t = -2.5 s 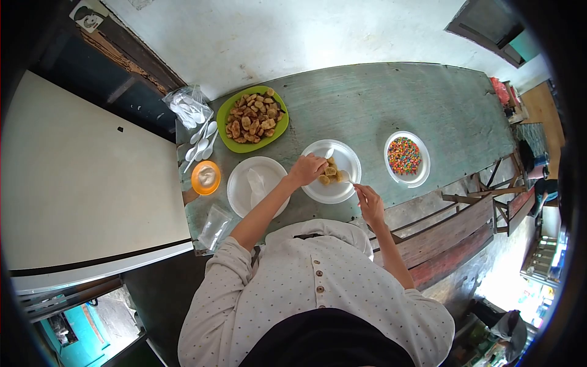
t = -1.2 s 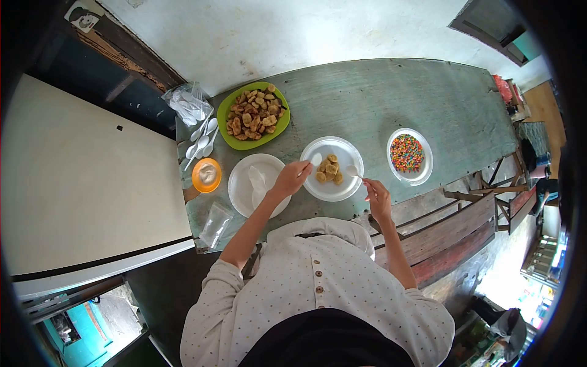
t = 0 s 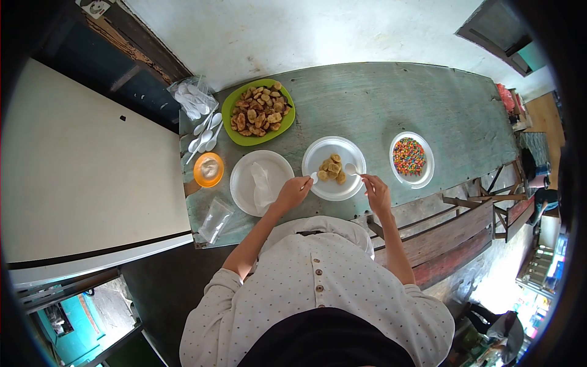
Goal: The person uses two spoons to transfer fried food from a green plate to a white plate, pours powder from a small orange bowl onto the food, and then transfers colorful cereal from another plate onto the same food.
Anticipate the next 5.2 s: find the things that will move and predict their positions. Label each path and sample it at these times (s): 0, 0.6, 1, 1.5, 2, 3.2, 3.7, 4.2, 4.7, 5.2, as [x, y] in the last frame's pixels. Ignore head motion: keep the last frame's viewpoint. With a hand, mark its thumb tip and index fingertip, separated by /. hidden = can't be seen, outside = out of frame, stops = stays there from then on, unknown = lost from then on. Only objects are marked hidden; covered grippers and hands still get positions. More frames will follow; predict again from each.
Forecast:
white plastic spoon: [312, 179] [313, 180] [280, 169] [270, 194] [275, 207] stops
white plastic spoon: [355, 172] [357, 180] [335, 166] [311, 190] [316, 202] [312, 182] [350, 163] [341, 158] [346, 158] [348, 165]
small orange bowl of powder: [208, 170] [208, 170] [208, 170] [208, 170] [208, 170] [207, 169] [218, 172] [309, 167] [323, 166] [326, 169]
left hand: [312, 181]/[308, 186] [312, 182]/[308, 186] [279, 175]/[279, 181] [266, 203]/[274, 201] [265, 224]/[256, 218] [213, 181]/[216, 182] [217, 189]/[222, 191] [296, 183]/[298, 187] [308, 181]/[308, 186] [312, 184]/[311, 188]
right hand: [365, 180]/[363, 175] [365, 185]/[362, 183] [350, 177]/[346, 171] [330, 196]/[324, 191] [338, 209]/[332, 203] [334, 191]/[329, 186] [374, 165]/[364, 162] [369, 163]/[357, 160] [368, 169]/[360, 164] [376, 168]/[363, 167]

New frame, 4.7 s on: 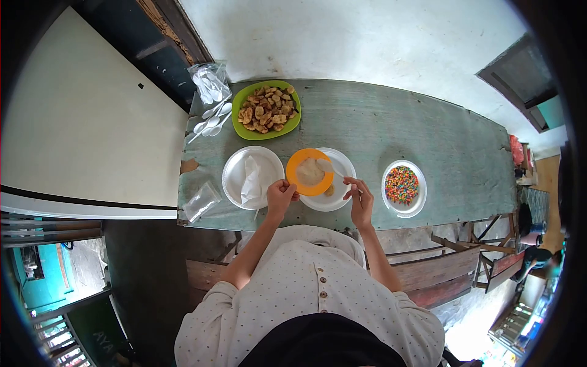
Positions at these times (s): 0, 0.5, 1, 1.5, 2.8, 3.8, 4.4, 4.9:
white plastic spoon: [334, 170] [335, 177] [343, 172] [346, 180] [344, 174] [336, 181] [346, 190] [349, 190]
small orange bowl of powder: [310, 172] [313, 176] [307, 171] [281, 163] stops
left hand: [294, 183]/[293, 189] [297, 188]/[297, 191] [292, 183]/[292, 186] [268, 177]/[269, 181] stops
right hand: [353, 184]/[346, 178] [361, 186]/[350, 182] [371, 182]/[358, 178] [372, 188]/[361, 185] [368, 181]/[357, 177] [358, 189]/[349, 185] [367, 197]/[359, 194] [368, 199]/[361, 194]

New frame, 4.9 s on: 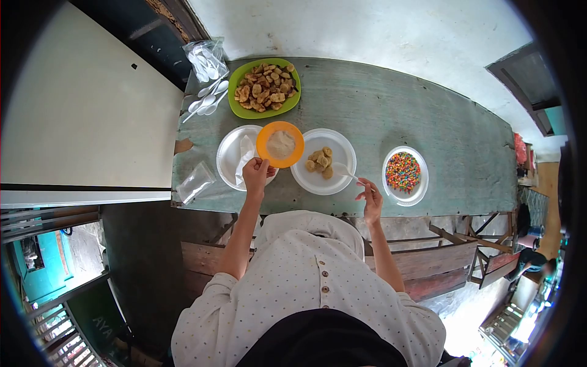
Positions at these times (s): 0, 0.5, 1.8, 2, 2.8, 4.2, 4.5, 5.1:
white plastic spoon: [349, 174] [353, 163] [349, 161] [349, 163] [341, 161] [337, 155] [332, 160] [331, 153]
small orange bowl of powder: [280, 144] [285, 146] [290, 149] [289, 148] [287, 147] [285, 147] [283, 146] [293, 149]
left hand: [266, 159]/[267, 163] [271, 160]/[272, 164] [275, 162]/[276, 166] [274, 161]/[275, 166] [273, 160]/[274, 165] [271, 160]/[273, 165] [270, 159]/[272, 164] [278, 161]/[279, 166]
right hand: [367, 184]/[360, 179] [367, 175]/[361, 167] [373, 172]/[363, 166] [372, 174]/[363, 168] [364, 172]/[356, 166] [353, 167]/[348, 160] [347, 171]/[341, 164] [350, 164]/[343, 156]

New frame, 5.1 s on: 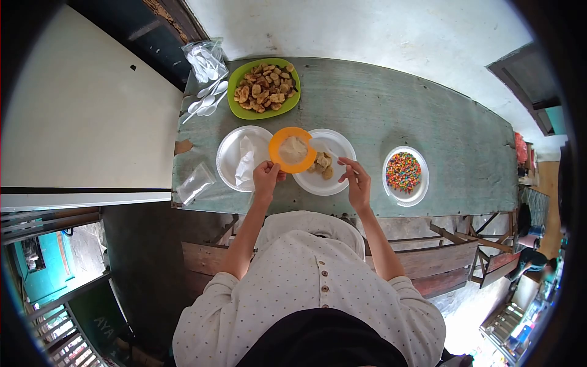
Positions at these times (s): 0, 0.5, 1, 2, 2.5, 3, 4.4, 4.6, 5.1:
white plastic spoon: [331, 154] [328, 152] [345, 166] [349, 164] [348, 154] [348, 156] [322, 157] [322, 157] [341, 153]
right hand: [350, 165]/[343, 157] [348, 166]/[341, 158] [367, 178]/[359, 172] [366, 178]/[360, 171] [363, 166]/[358, 158] [357, 168]/[352, 160] [340, 169]/[333, 163] [343, 169]/[335, 162] [359, 166]/[351, 159]

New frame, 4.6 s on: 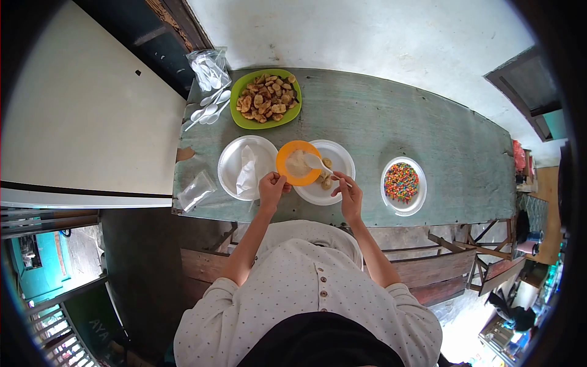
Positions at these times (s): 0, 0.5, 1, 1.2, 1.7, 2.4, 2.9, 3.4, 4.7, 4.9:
white plastic spoon: [254, 195] [254, 195] [254, 195] [254, 195] [254, 195] [254, 195] [254, 195] [254, 188] [268, 175] [295, 186]
white plastic spoon: [322, 167] [340, 164] [340, 170] [340, 174] [343, 175] [333, 166] [330, 177] [329, 179] [402, 190] [413, 186]
small orange bowl of powder: [299, 163] [292, 160] [285, 157] [287, 157] [286, 156] [218, 151] [204, 150] stops
left hand: [284, 175]/[284, 179] [277, 172]/[278, 177] [272, 171]/[272, 174] [273, 170]/[274, 174] [273, 170]/[274, 174] [214, 167]/[217, 170] [203, 162]/[205, 165] [246, 205]/[251, 196] [255, 186]/[251, 186] [281, 181]/[278, 181]
right hand: [342, 179]/[335, 173] [358, 177]/[350, 169] [357, 184]/[352, 176] [358, 188]/[353, 180] [354, 191]/[350, 182] [341, 176]/[336, 170] [341, 187]/[337, 180] [338, 196]/[338, 187] [417, 197]/[412, 192] [423, 196]/[418, 191]

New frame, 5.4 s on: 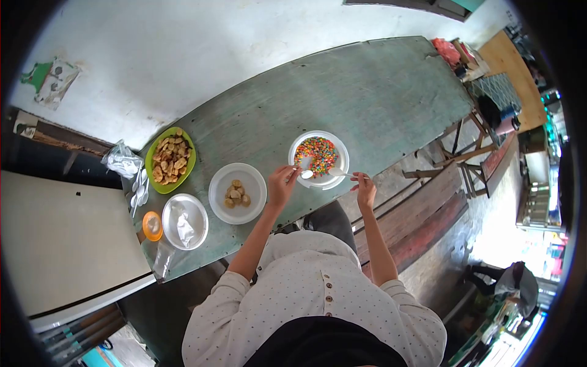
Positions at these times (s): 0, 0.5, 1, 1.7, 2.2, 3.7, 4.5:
white plastic spoon: [302, 172] [308, 175] [308, 156] [301, 174] [294, 177] stops
white plastic spoon: [343, 173] [330, 166] [338, 158] [336, 151] hidden [346, 163] [331, 155]
left hand: [298, 171]/[298, 168] [311, 179]/[309, 181] [308, 156]/[308, 163] [287, 168]/[299, 175] [274, 173]/[288, 178] [274, 171]/[288, 178] [284, 171]/[291, 180]
right hand: [360, 173]/[354, 173] [340, 170]/[338, 169] [352, 161]/[347, 159] [350, 140]/[344, 145] [345, 160]/[351, 163] [337, 165]/[343, 171] [338, 147]/[332, 148]

